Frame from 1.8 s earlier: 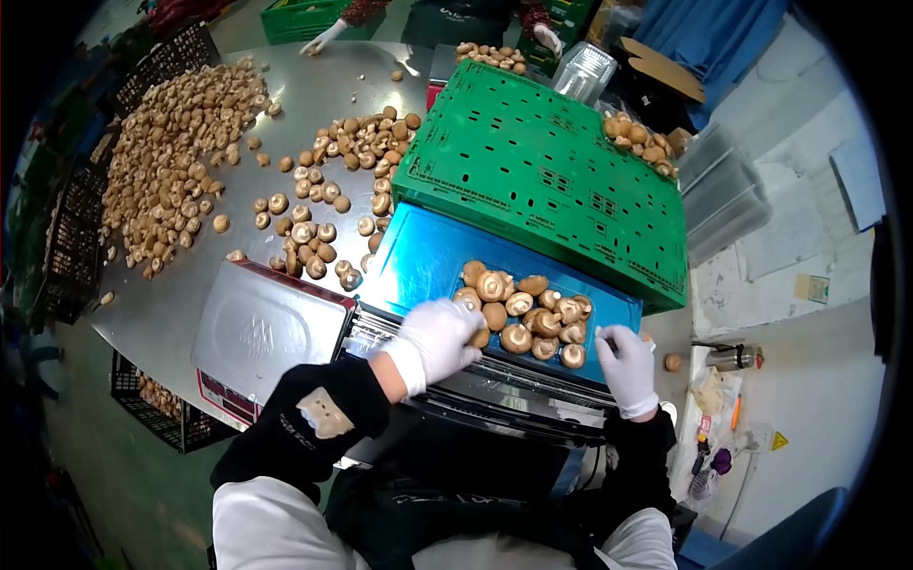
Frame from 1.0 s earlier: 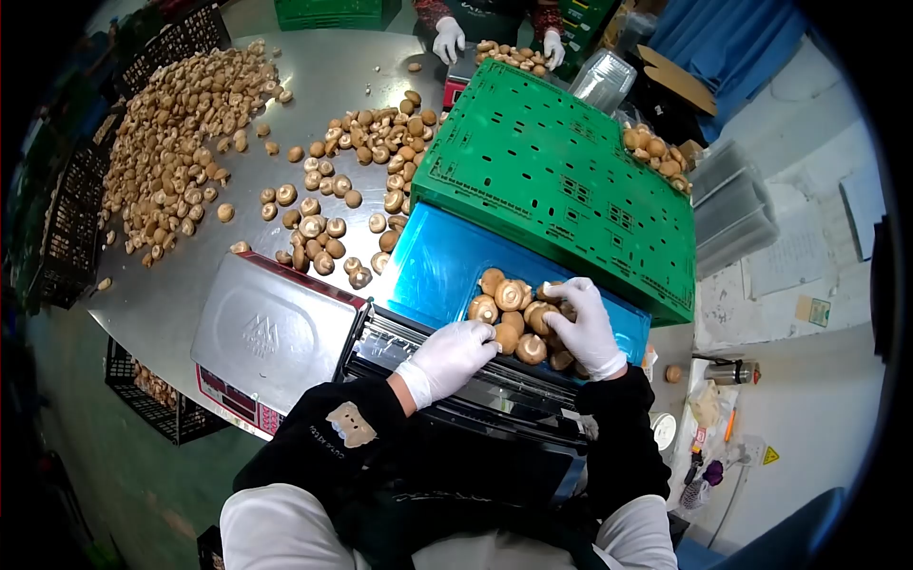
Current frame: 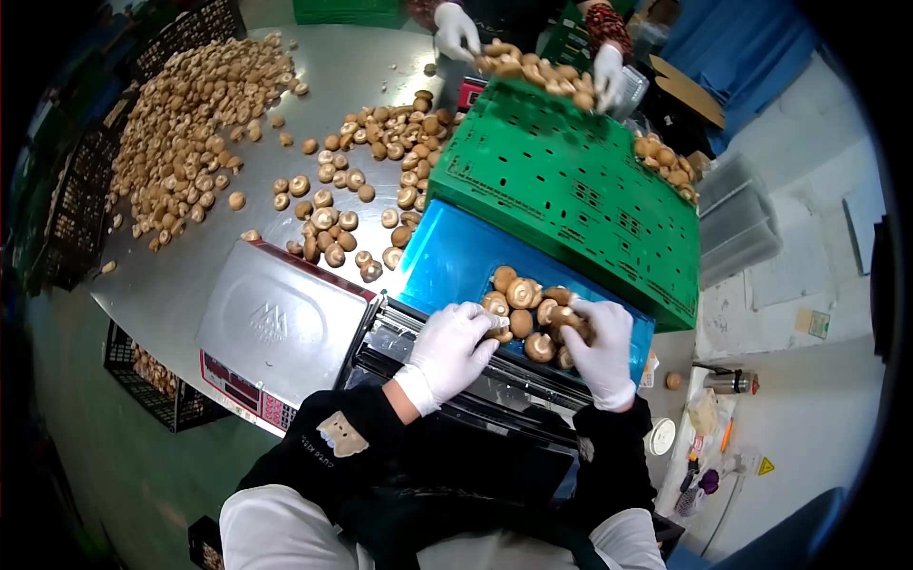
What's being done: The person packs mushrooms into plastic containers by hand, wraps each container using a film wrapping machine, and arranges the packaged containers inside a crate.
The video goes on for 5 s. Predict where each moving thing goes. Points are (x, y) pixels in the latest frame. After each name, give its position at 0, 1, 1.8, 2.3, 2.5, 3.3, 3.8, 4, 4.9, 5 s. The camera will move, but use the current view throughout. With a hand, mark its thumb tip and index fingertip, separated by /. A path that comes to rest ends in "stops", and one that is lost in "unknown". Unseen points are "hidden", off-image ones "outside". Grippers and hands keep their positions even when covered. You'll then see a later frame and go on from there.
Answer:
brown mushroom: hidden hidden (324, 200) (484, 378) (537, 351) hidden hidden hidden hidden hidden
brown mushroom: hidden hidden (328, 194) (563, 390) (596, 335) hidden hidden hidden hidden hidden
clear plastic wrapping film: hidden hidden hidden hidden hidden hidden (521, 386) (506, 384) (542, 296) (538, 298)
left hand: (494, 348)/(500, 328) (147, 259)/(158, 254) (332, 214)/(329, 192) (499, 401)/(502, 372) (535, 362)/(544, 336) (534, 340)/(548, 320) (413, 347)/(442, 345) (428, 353)/(439, 351) (519, 271)/(542, 233) (514, 273)/(532, 239)
right hand: (565, 332)/(572, 310) (463, 433)/(463, 411) (484, 441)/(490, 418) (554, 398)/(564, 371) (589, 347)/(601, 324) (568, 327)/(564, 306) (613, 421)/(603, 391) (579, 417)/(567, 405) (602, 317)/(606, 291) (600, 320)/(605, 291)

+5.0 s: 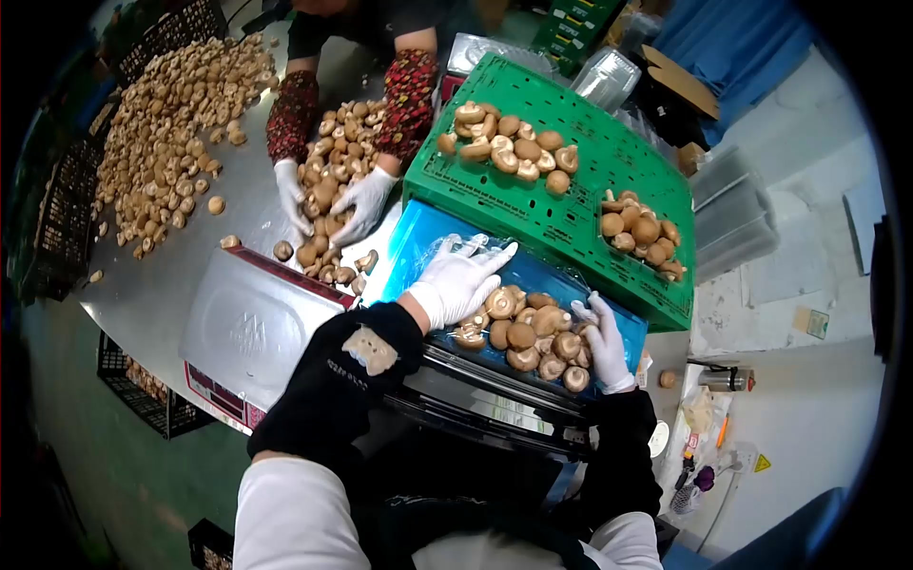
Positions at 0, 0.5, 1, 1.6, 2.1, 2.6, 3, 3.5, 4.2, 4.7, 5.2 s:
clear plastic container of mushrooms: (525, 336) (535, 341) (456, 471) (433, 478) (405, 496) (431, 565) outside outside hidden hidden hidden
clear plastic wrapping film: (521, 305) (534, 331) (458, 450) (428, 484) hidden hidden hidden hidden hidden hidden hidden
left hand: (495, 279)/(514, 242) (489, 275)/(494, 287) (406, 426)/(417, 450) (348, 449)/(351, 454) (375, 495)/(374, 497) (443, 562)/(437, 569) outside (503, 551)/(489, 558) (497, 516)/(485, 522) (577, 305)/(573, 290) (588, 221)/(591, 205)
right hand: (588, 325)/(594, 294) (624, 349)/(598, 342) (541, 485)/(512, 480) (537, 506)/(521, 512) (423, 520)/(422, 517) outside/(476, 563) outside outside outside (702, 327)/(697, 317) (679, 300)/(674, 293)

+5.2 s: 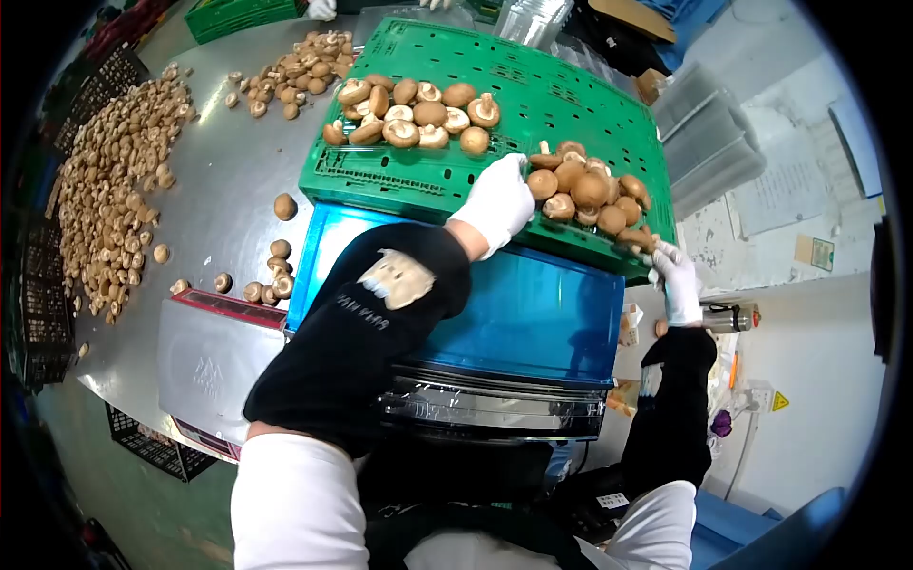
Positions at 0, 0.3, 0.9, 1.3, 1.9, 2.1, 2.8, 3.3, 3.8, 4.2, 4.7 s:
clear plastic container of mushrooms: (591, 197) (505, 291) (459, 322) (459, 322) (459, 322) (459, 323) (453, 454) (431, 478) (413, 483) (430, 555) outside
clear plastic wrapping film: hidden hidden (441, 409) (434, 414) (464, 287) (455, 286) (443, 445) (426, 474) (407, 482) hidden hidden
left hand: (519, 179)/(521, 159) (408, 284)/(415, 251) (325, 365)/(350, 351) (345, 401)/(353, 396) (395, 244)/(410, 213) (403, 270)/(423, 218) (351, 422)/(394, 437) (341, 483)/(346, 486) (326, 485)/(327, 485) outside/(414, 569) outside
right hand: (656, 251)/(649, 242) (594, 347)/(594, 339) (564, 405)/(562, 377) (555, 427)/(538, 419) (558, 306)/(559, 263) (541, 307)/(542, 267) (567, 435)/(514, 441) (498, 503)/(488, 503) (456, 514)/(460, 509) (414, 557)/(408, 554) outside

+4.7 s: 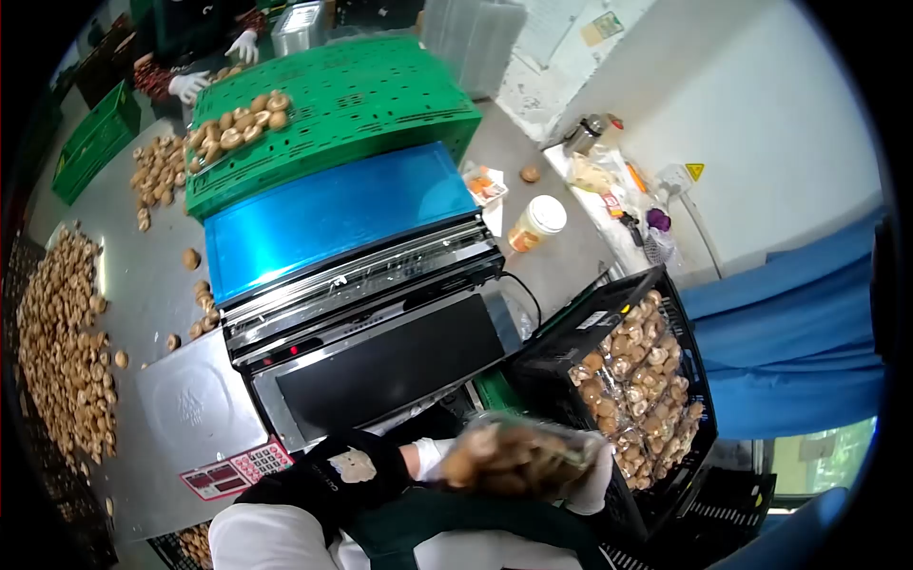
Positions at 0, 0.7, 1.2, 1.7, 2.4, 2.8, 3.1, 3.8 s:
clear plastic container of mushrooms: (519, 457) (616, 400) hidden hidden hidden hidden hidden hidden
clear plastic container of mushrooms: (238, 128) (238, 128) (238, 128) (235, 135) (327, 215) (316, 218) (316, 218) (326, 223)
clear plastic wrapping film: hidden hidden hidden hidden (369, 283) (357, 281) (367, 300) (337, 206)
left hand: (498, 462)/(542, 454) (452, 405)/(463, 422) (187, 173)/(191, 167) (189, 167)/(191, 163) (267, 250)/(269, 243) (273, 307)/(294, 295) (288, 352)/(286, 353) (278, 197)/(268, 171)
right hand: (617, 445)/(584, 435) (653, 405)/(638, 406) (591, 225)/(595, 239) (293, 111)/(294, 108) (414, 214)/(414, 205) (434, 243)/(402, 254) (460, 280)/(460, 282) (371, 182)/(365, 163)

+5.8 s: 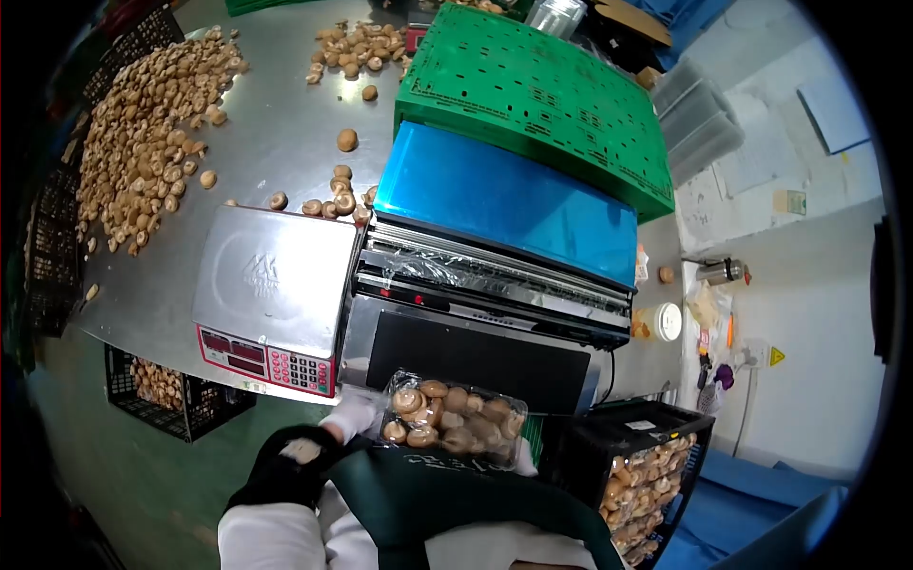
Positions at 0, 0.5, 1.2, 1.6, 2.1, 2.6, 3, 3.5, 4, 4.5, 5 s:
clear plastic container of mushrooms: (454, 419) (480, 513) outside (593, 560) (593, 564) (606, 563) outside (608, 567) stops
left hand: (374, 411)/(371, 413) (500, 509)/(512, 507) (644, 519)/(654, 519) (620, 539)/(636, 542) (617, 546)/(632, 545) (624, 547)/(620, 546) (625, 549)/(619, 550) (621, 541)/(618, 543) (640, 535)/(642, 529) (644, 537)/(649, 528) (642, 523)/(647, 517)
right hand: (501, 439)/(499, 441) (505, 493)/(477, 487) outside outside outside outside outside outside outside (624, 561)/(639, 569) (625, 559)/(641, 565)

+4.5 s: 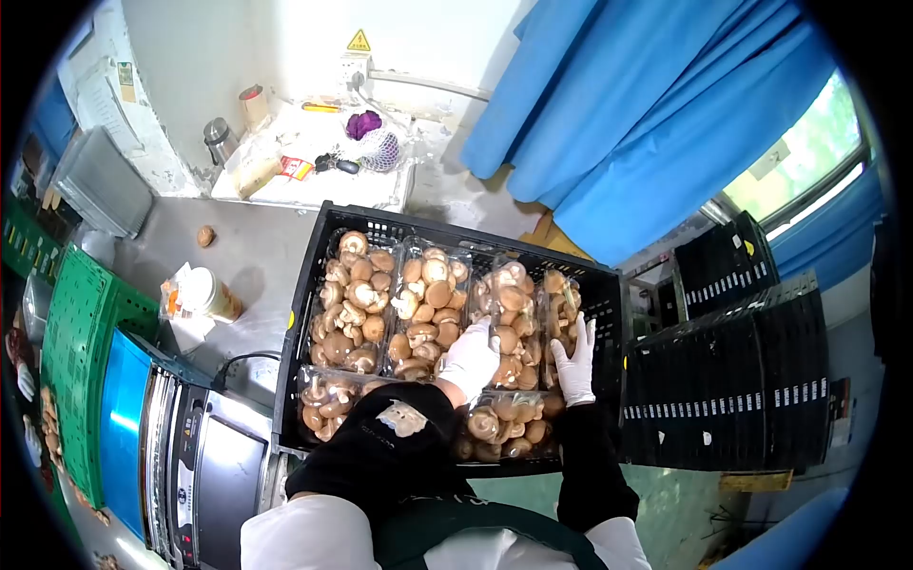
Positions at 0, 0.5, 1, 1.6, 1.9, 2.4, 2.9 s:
clear plastic container of mushrooms: (342, 400) (342, 400) (342, 400) (342, 400) (342, 400) (342, 400) (370, 412)
left hand: (496, 337)/(489, 319) (472, 334)/(468, 321) (503, 402)/(505, 368) (451, 416)/(463, 375) (430, 412)/(443, 373) (364, 314)/(352, 278) (291, 295)/(302, 315)
right hand: (553, 344)/(584, 315) (547, 345)/(574, 316) (525, 354)/(549, 317) (517, 408)/(538, 364) (501, 406)/(519, 366) (593, 423)/(613, 401) (624, 366)/(610, 365)

